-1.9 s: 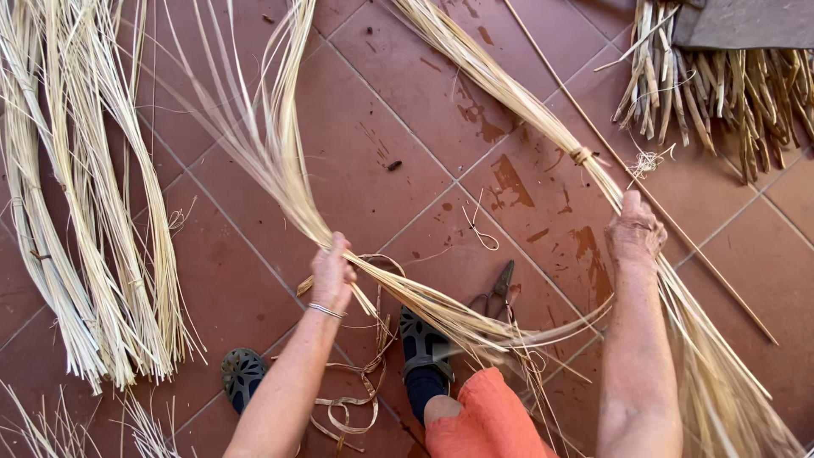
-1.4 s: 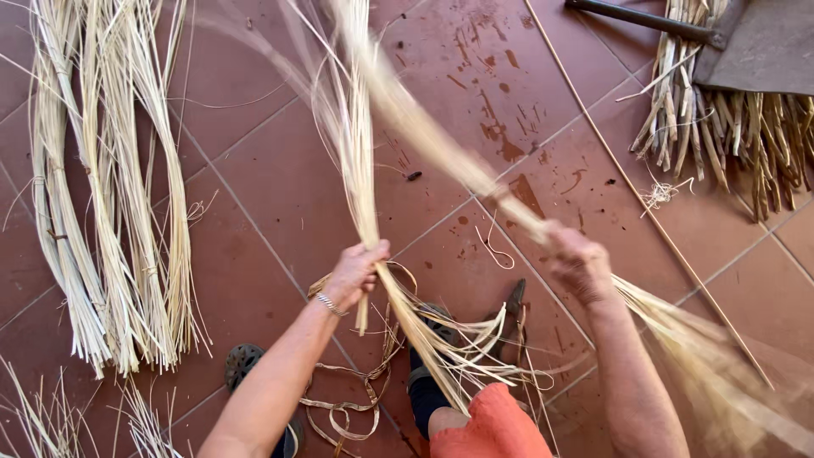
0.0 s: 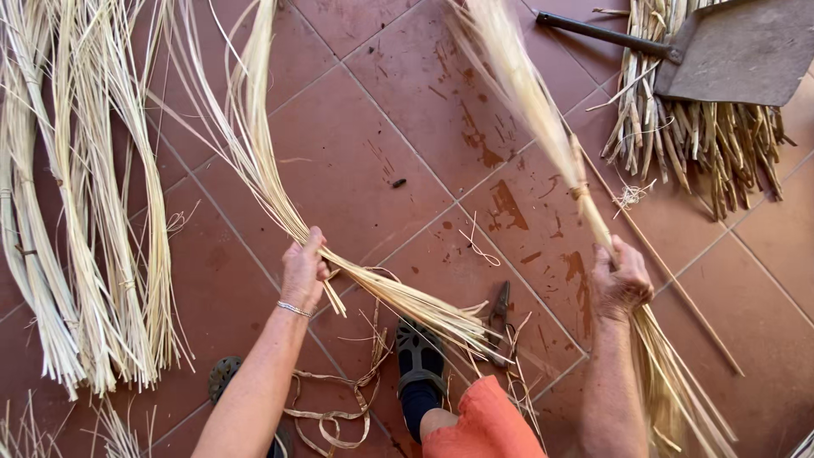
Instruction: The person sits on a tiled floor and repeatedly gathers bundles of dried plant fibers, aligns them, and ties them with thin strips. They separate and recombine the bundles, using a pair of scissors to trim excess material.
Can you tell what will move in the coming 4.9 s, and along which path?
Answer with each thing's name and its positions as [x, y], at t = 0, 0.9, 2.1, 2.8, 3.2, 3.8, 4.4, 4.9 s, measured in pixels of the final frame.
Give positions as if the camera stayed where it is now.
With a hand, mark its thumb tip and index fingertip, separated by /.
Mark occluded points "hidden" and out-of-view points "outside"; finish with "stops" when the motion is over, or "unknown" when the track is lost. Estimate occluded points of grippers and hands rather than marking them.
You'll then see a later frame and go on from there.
tied bundle of straw-colored fibers: [582, 197] [531, 219] stops
loose bundle of pale fiber strips: [273, 197] [267, 188] [288, 302] [287, 301] [291, 296] [298, 287] [333, 255] [320, 292]
thin bunch of pale fiber strips: hidden hidden [172, 314] [225, 293] [211, 278] [273, 288] [63, 340] [203, 337]
left hand: [317, 228]/[320, 243] [294, 199]/[297, 214] [230, 391]/[241, 380] [263, 366]/[259, 370] [245, 360]/[252, 358] [278, 367]/[274, 360] [143, 420]/[138, 396] [246, 402]/[258, 403]
right hand: [598, 239]/[612, 236] [366, 326]/[366, 315] [309, 375]/[298, 365] [321, 368]/[308, 363] [314, 378]/[306, 366] [309, 370]/[308, 379] [341, 340]/[343, 343] [321, 351]/[323, 340]

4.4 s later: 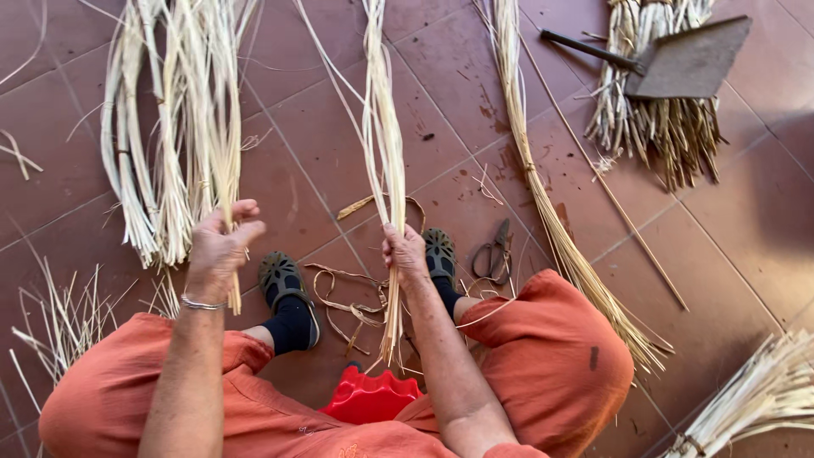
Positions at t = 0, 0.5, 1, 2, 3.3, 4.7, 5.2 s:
loose bundle of pale fiber strips: [389, 153] [375, 180] [357, 190] [358, 197] [344, 133] [350, 175] [346, 183]
thin bunch of pale fiber strips: [224, 146] [293, 189] [324, 202] [312, 201] [301, 130] [298, 197] [303, 193]
left hand: [257, 221]/[253, 208] [314, 246]/[321, 252] [344, 258]/[344, 263] [344, 251]/[335, 253] [325, 213]/[326, 216] [306, 252]/[309, 261] [332, 243]/[332, 243]
right hand: [385, 221]/[385, 227] [370, 226]/[370, 223] [351, 231]/[348, 222] [348, 236]/[349, 224] [334, 241]/[338, 239] [341, 214]/[335, 220] [330, 227]/[326, 222]

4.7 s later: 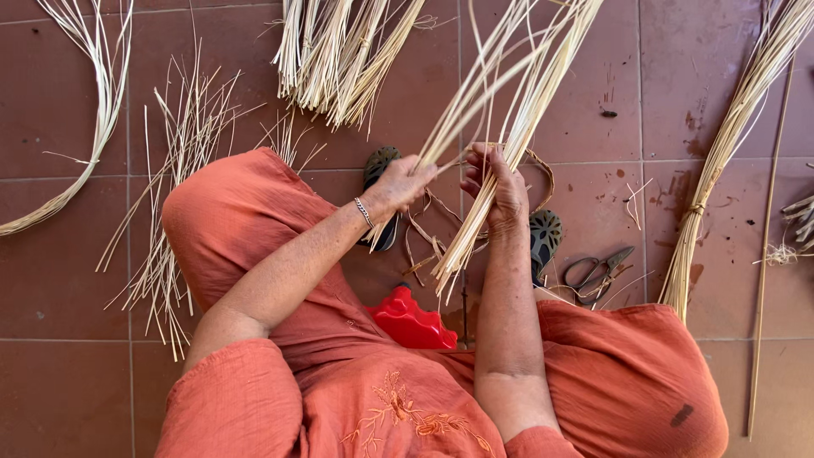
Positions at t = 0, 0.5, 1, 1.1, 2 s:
loose bundle of pale fiber strips: [528, 114] [518, 121] [543, 127] [537, 122] [528, 117]
thin bunch of pale fiber strips: [460, 108] [469, 107] [422, 47] [423, 43] [467, 108]
left hand: [436, 168]/[430, 177] [465, 173]/[464, 173] [434, 92]/[429, 97] [440, 80]/[435, 87] [443, 170]/[442, 185]
right hand: [494, 150]/[480, 152] [475, 157]/[471, 149] [502, 184]/[496, 184] [491, 186]/[489, 187] [487, 156]/[488, 155]

